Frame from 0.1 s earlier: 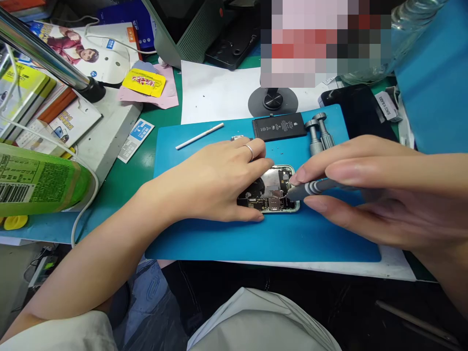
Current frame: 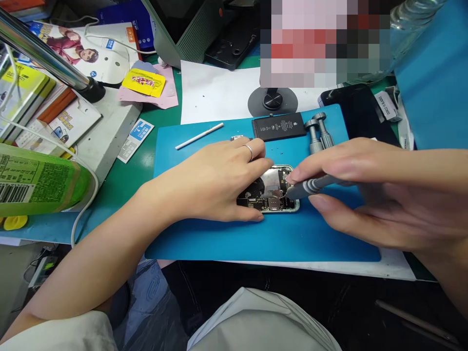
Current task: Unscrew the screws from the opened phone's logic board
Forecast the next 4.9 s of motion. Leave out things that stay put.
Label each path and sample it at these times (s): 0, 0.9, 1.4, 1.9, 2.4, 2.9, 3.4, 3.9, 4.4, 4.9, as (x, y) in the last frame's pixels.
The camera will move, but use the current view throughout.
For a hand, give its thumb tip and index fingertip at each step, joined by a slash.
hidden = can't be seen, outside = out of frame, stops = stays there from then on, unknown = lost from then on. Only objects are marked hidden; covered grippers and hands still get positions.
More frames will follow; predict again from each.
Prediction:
gray precision screwdriver: (317, 183) (389, 103) (353, 136) (360, 136) (362, 138) (363, 139) (361, 140) (365, 140) (361, 141) (361, 136)
right hand: (306, 194)/(307, 185) (350, 126)/(408, 27) (338, 128)/(332, 101) (340, 124)/(321, 110) (330, 132)/(319, 111) (327, 133)/(321, 114) (324, 134)/(322, 115) (323, 136)/(324, 112) (338, 128)/(338, 111) (340, 129)/(330, 111)

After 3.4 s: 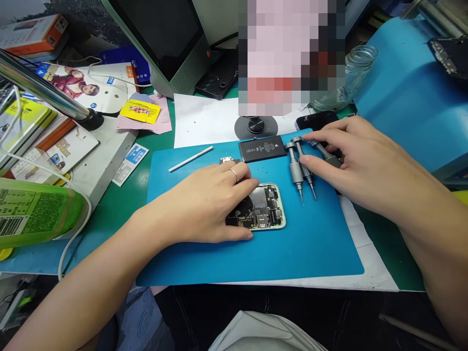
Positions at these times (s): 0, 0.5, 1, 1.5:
right hand: (299, 155)/(298, 137) (299, 156)/(300, 134) (310, 149)/(311, 133) (311, 150)/(304, 133)

